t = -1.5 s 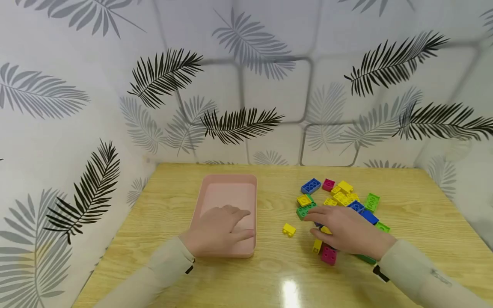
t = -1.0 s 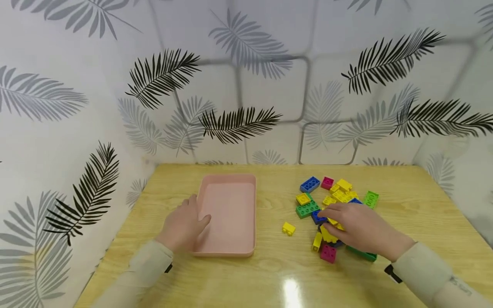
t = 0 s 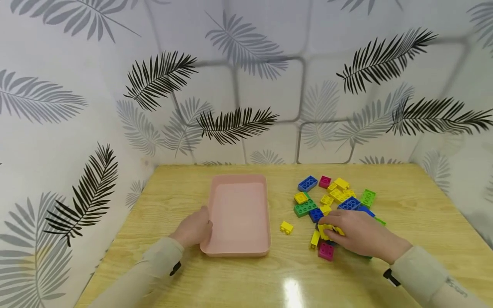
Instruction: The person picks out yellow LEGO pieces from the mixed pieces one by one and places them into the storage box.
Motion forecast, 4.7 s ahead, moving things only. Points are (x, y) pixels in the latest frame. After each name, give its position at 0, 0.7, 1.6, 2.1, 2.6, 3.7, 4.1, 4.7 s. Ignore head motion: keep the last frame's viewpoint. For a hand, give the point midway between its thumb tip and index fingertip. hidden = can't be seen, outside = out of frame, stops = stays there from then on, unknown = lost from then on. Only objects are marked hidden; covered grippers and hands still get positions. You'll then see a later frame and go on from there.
pink plastic storage tray: (237, 215) (255, 214) (263, 215) stops
small narrow yellow brick: (287, 228) (287, 228) (287, 228) (298, 228) hidden (278, 209) (269, 210) (273, 216)
left hand: (212, 211) (228, 209) (235, 211) stops
right hand: (317, 224) (313, 222) (302, 213) (296, 222) (296, 224) (275, 207) (268, 209) (276, 203)

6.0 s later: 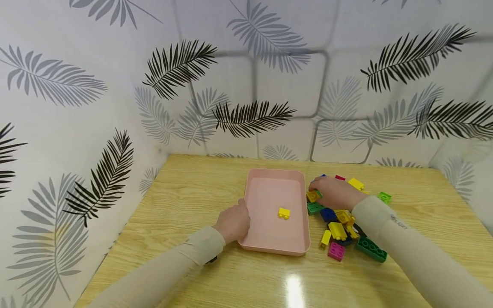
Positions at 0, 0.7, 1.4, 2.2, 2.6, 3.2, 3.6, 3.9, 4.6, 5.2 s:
square yellow brick: (313, 196) (311, 189) (289, 194) (288, 201) stops
square yellow brick: (337, 230) (337, 230) (337, 230) (337, 230) (337, 230) (337, 230) (337, 229) (338, 229) (322, 217) (288, 215)
right hand: (308, 194) (307, 189) (285, 193) (293, 194) (305, 193) (319, 211) (324, 225) (326, 227) (312, 214) (282, 214)

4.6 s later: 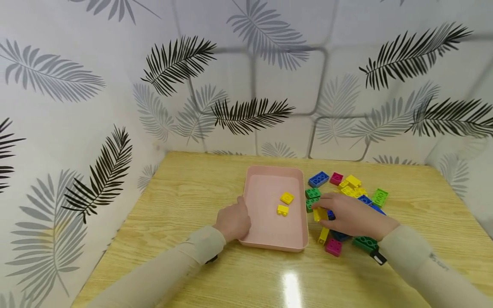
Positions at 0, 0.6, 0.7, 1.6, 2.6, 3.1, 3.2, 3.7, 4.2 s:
square yellow brick: (320, 214) (286, 211) (283, 212) (270, 216) stops
square yellow brick: (324, 234) (324, 234) (324, 234) (324, 234) (324, 234) (323, 234) (323, 234) (323, 233) (303, 217)
right hand: (310, 211) (281, 211) (277, 211) (267, 214) (308, 218) (314, 232) (315, 232) (315, 229) (295, 216)

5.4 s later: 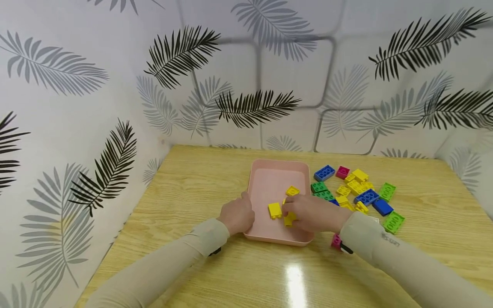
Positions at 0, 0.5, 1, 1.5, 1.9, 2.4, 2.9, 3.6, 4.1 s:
square yellow brick: (361, 207) (361, 207) (361, 207) (358, 220) (357, 221) (352, 213) (313, 197) (280, 188) (278, 192)
right hand: (286, 217) (307, 208) (339, 212) (344, 220) (344, 220) (336, 212) (304, 196) (274, 190) (273, 193)

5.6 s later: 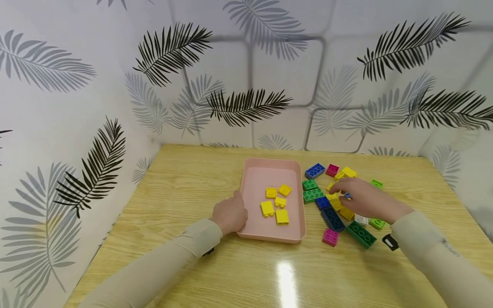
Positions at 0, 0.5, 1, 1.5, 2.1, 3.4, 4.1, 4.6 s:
square yellow brick: hidden (350, 205) (349, 205) (341, 202) (326, 189) (292, 205) stops
right hand: (328, 194) (341, 200) (339, 204) (335, 197) (311, 189) (286, 201) (315, 195) (333, 204)

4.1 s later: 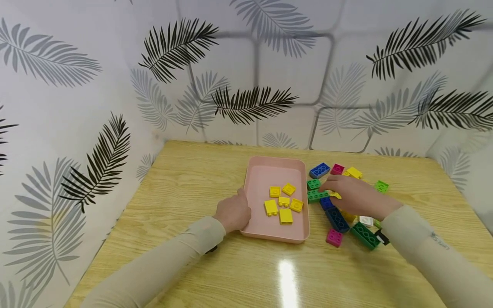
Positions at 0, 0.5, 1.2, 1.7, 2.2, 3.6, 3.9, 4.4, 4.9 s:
square yellow brick: (349, 216) (349, 216) (349, 213) (337, 202) (303, 191) (261, 193) stops
right hand: (319, 195) (337, 205) (339, 210) (329, 197) (298, 188) (260, 192) (268, 190) (292, 187) (320, 190)

